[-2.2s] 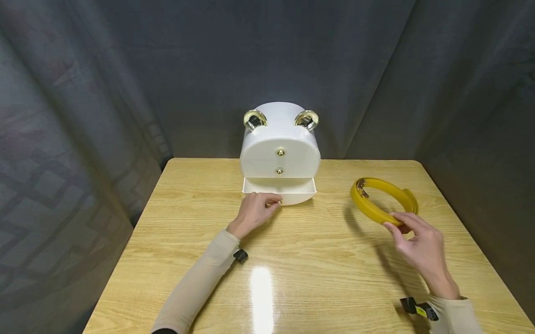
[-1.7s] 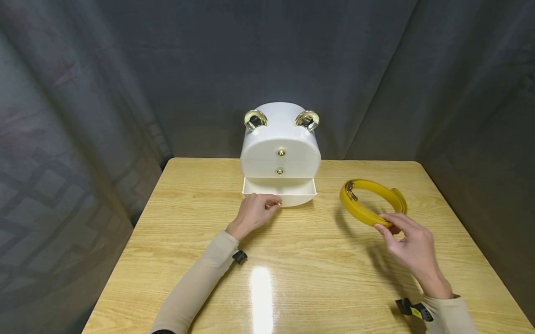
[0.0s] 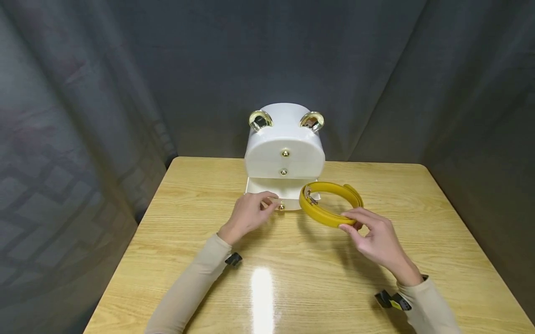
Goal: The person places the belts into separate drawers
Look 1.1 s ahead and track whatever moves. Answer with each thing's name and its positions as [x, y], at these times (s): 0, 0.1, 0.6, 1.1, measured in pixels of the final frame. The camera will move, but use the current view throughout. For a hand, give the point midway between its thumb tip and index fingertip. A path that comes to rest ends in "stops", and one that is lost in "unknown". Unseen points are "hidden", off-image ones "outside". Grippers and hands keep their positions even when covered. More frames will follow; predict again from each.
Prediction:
coiled yellow belt: [331, 204] [329, 204] [320, 203] [309, 202]
left hand: [281, 202] [275, 197] [252, 180] [250, 182]
right hand: [347, 224] [345, 224] [336, 220] [325, 219]

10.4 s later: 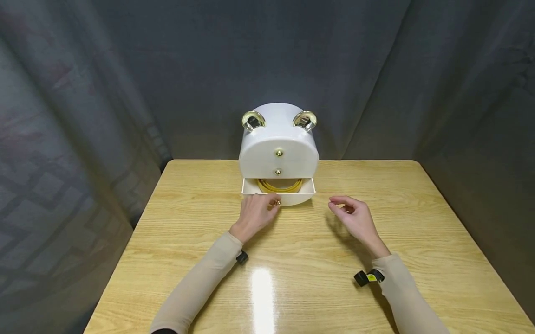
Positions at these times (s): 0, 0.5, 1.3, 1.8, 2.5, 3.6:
white curved drawer with gold knob: [281, 198] [281, 196] [281, 192] [282, 190] stops
left hand: [282, 204] [282, 201] [282, 197] [282, 195] [282, 192] [282, 190]
right hand: [333, 204] [335, 209] [341, 216] [342, 217] stops

